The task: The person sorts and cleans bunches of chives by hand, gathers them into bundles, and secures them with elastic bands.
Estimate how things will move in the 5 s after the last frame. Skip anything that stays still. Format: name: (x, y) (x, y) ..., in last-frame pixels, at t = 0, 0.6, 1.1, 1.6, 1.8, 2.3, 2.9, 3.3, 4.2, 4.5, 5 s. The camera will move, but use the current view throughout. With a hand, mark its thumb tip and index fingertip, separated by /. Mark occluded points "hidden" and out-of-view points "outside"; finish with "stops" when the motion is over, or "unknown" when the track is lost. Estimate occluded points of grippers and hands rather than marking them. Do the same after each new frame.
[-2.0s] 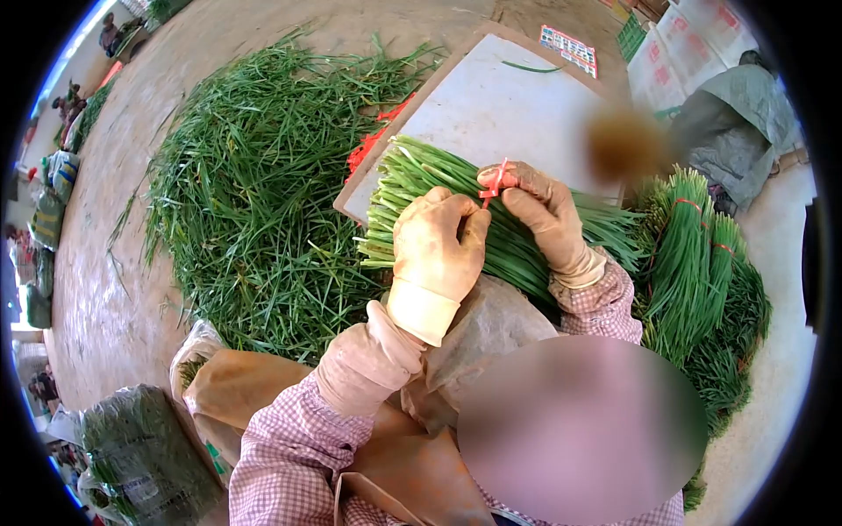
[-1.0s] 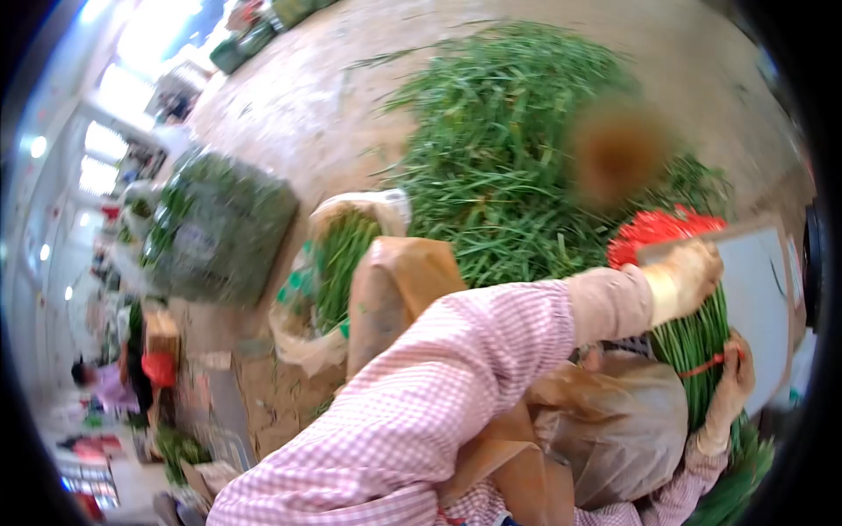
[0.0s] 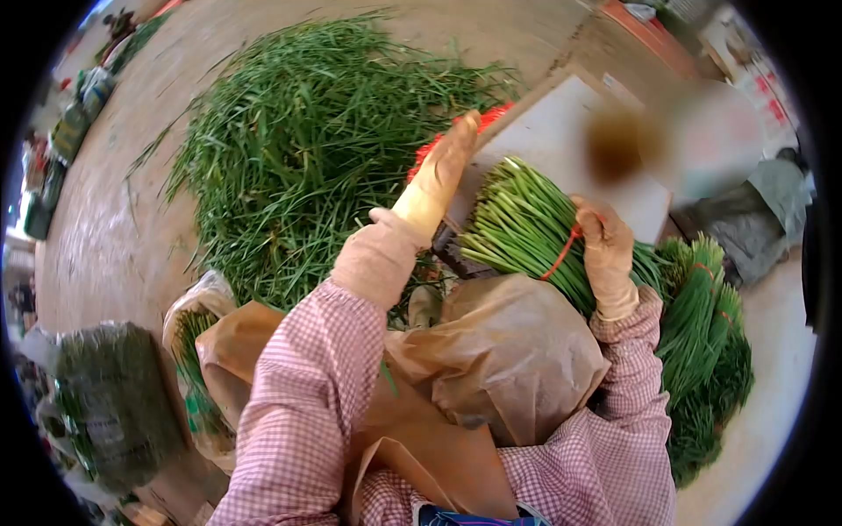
chive bundle tied with a red band: (555, 243) (583, 245) (590, 222) (596, 230) (614, 202) (613, 171) (567, 202) (562, 205) (571, 215) (381, 177) (199, 398)
left hand: (491, 150)/(488, 122) (538, 257)/(583, 190) (549, 237)/(576, 172) (577, 266)/(564, 215) (569, 273)/(575, 163) (555, 274)/(528, 110) (566, 222)/(571, 185) (519, 206)/(529, 165) (515, 237)/(551, 167) (300, 267)/(271, 139) (203, 433)/(139, 416)
right hand: (580, 209)/(575, 200) (612, 191)/(612, 195) (574, 295)/(559, 307) (554, 252)/(545, 258) (583, 233)/(572, 235) (572, 216)/(568, 218) (585, 286)/(587, 277) (574, 262)/(559, 286) (613, 302)/(602, 300) (647, 298)/(635, 296) (239, 507)/(245, 476)

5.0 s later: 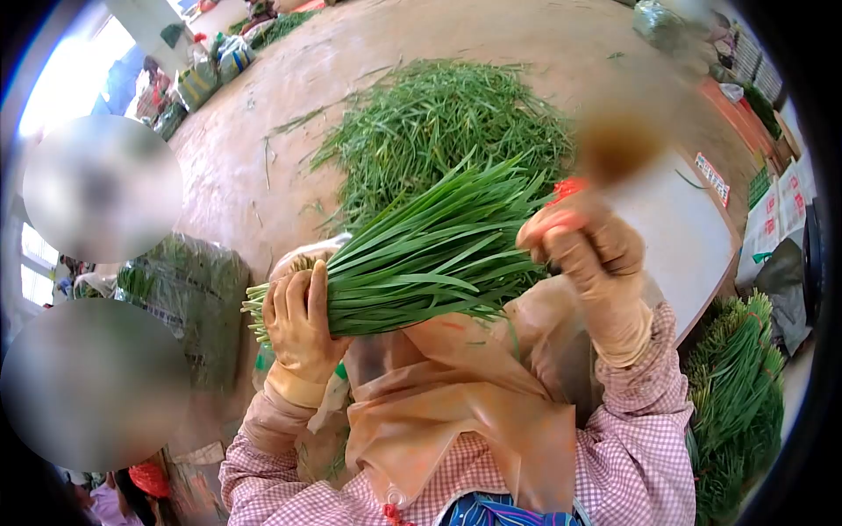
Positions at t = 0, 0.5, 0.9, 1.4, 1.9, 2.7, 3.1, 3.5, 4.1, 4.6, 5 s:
chive bundle tied with a red band: (392, 270) (386, 299) (381, 297) (379, 299) (388, 295) (398, 289) (376, 292) (377, 291) (380, 287) (386, 285) (391, 283)
left hand: (357, 314)/(320, 260) (347, 350)/(330, 302) (348, 344)/(329, 302) (353, 340)/(329, 302) (346, 350)/(328, 301) (348, 364)/(325, 294) (330, 374)/(306, 294) (342, 375)/(316, 292) (348, 367)/(321, 283) stops
right hand: (536, 246)/(532, 241) (487, 260)/(488, 259) (446, 289)/(452, 282) (427, 290)/(430, 267) (476, 223)/(472, 219) (657, 280)/(660, 279) (624, 317)/(626, 317) (677, 286)/(677, 293) (450, 250)/(450, 238) (435, 248)/(441, 245) (511, 208)/(504, 216)

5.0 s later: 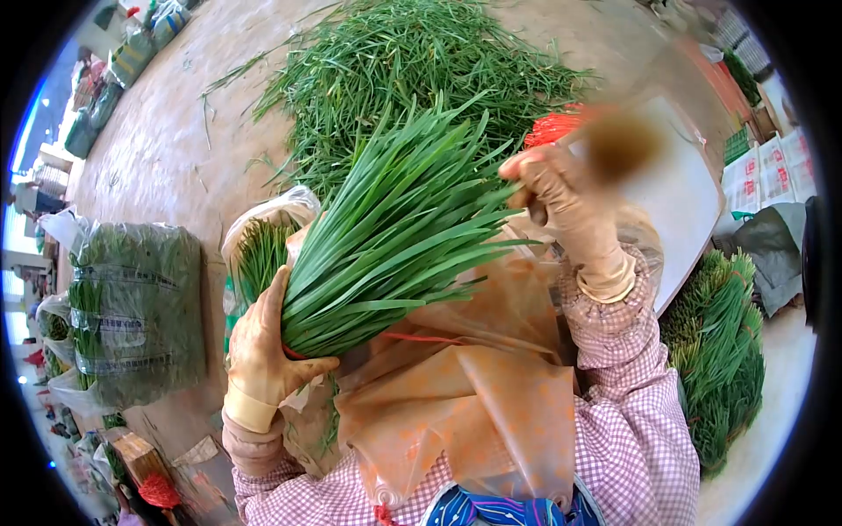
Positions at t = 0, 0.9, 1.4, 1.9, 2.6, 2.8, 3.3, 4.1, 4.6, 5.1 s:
chive bundle tied with a red band: (368, 252) (377, 275) (363, 275) (368, 265) (377, 262) (375, 261) (365, 294) (376, 276) stops
left hand: (332, 366)/(284, 267) (350, 372)/(295, 298) (308, 339)/(318, 297) (349, 300)/(358, 258) (360, 310)/(370, 271) (361, 315)/(371, 276) (331, 365)/(256, 263) (333, 360)/(290, 290) (340, 369)/(292, 295) (332, 307)/(359, 273)
right hand: (529, 156)/(516, 164) (509, 174)/(504, 162) (432, 255)/(411, 240) (447, 259)/(437, 243) (429, 211)/(438, 212) (524, 151)/(528, 141) (431, 304)/(395, 241) (552, 140)/(546, 138) (470, 270)/(459, 246) (516, 236)/(508, 209)

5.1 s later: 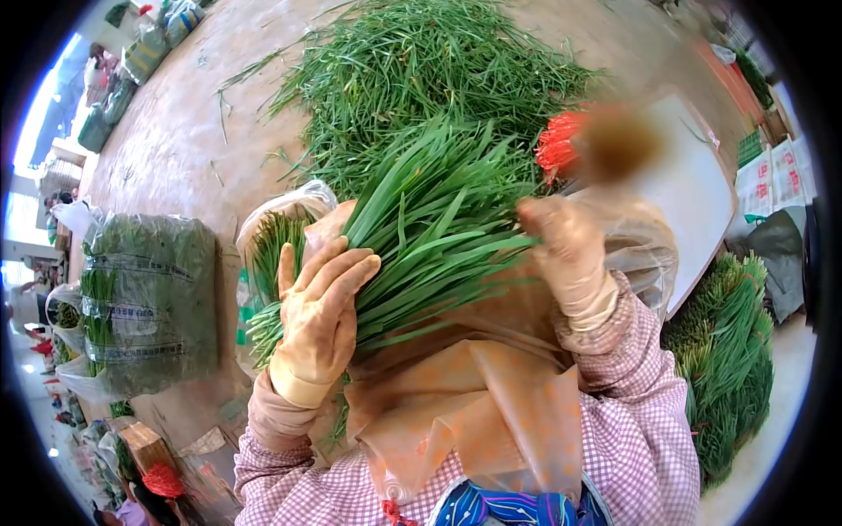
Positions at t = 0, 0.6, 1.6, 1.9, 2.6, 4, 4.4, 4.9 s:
chive bundle tied with a red band: (392, 260) (392, 260) (391, 256) (386, 256) (390, 253) (392, 249) (386, 253) (377, 244)
left hand: (346, 295)/(374, 261) (359, 299)/(382, 276) (370, 302)/(392, 277) (370, 304)/(391, 278) (373, 300)/(393, 276) (355, 301)/(376, 278) (357, 299)/(375, 270) (359, 294)/(365, 259)
right hand: (530, 229)/(523, 201) (469, 173)/(466, 170) (452, 159)/(453, 167) (413, 183)/(419, 190) (433, 187)/(445, 186) (515, 173)/(505, 181) (441, 221)/(448, 211) (522, 146)/(520, 140)

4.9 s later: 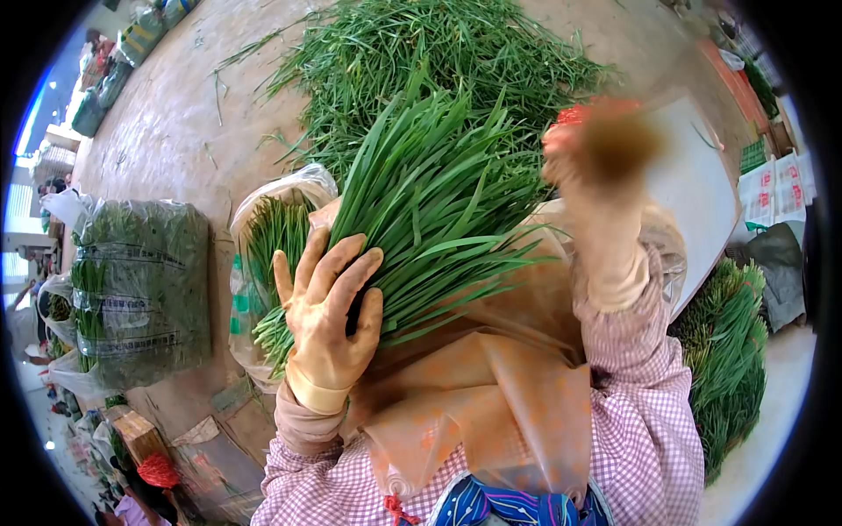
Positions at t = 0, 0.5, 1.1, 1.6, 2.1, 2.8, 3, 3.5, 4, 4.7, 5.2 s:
chive bundle tied with a red band: (388, 239) (391, 238) (385, 272) (355, 231) (350, 232) (356, 223) (358, 223) (359, 217) (364, 222) (361, 222) (342, 223)
left hand: (367, 293)/(375, 256) (372, 299)/(379, 266) (362, 381)/(320, 260) (331, 334)/(273, 251) (329, 332)/(267, 249) (333, 327)/(265, 244) (356, 327)/(294, 258) (344, 290)/(342, 266) (355, 292)/(355, 270) stops
right hand: (551, 143)/(549, 136) (462, 258)/(458, 247) (463, 235)/(445, 214) (563, 130)/(562, 130) (507, 209)/(504, 198) (451, 218)/(439, 191) (461, 210)/(453, 188) (508, 217)/(505, 194) (475, 219)/(478, 206) (445, 211)/(447, 206) (491, 168)/(490, 166)

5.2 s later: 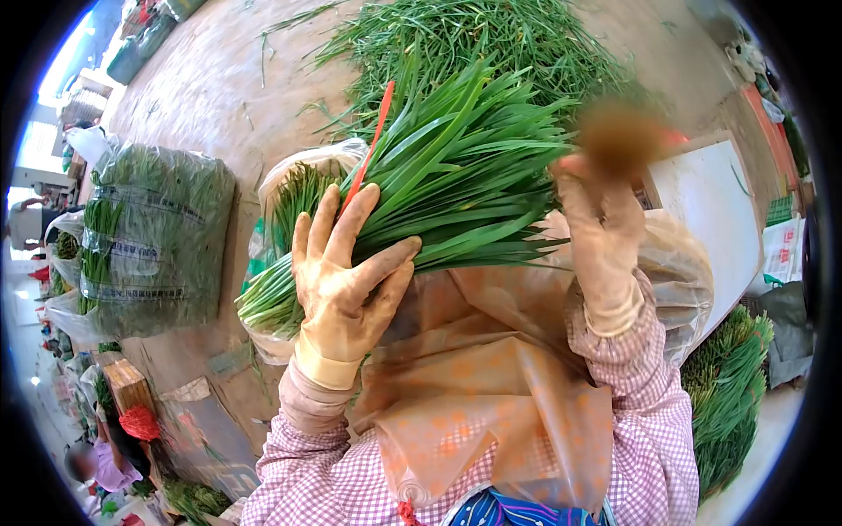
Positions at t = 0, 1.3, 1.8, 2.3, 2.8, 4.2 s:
chive bundle tied with a red band: (401, 197) (414, 203) (413, 204) (392, 203) (399, 200) (454, 224)
left hand: (404, 266)/(409, 244) (409, 265)/(412, 245) (411, 265)/(414, 245) (415, 267)/(415, 246) (420, 270)/(423, 249) (427, 270)/(432, 233)
right hand: (567, 171)/(565, 168) (484, 233)/(483, 213) (471, 237)/(470, 217) (469, 219)/(467, 211) (471, 184)/(478, 173) (517, 278)/(513, 257)

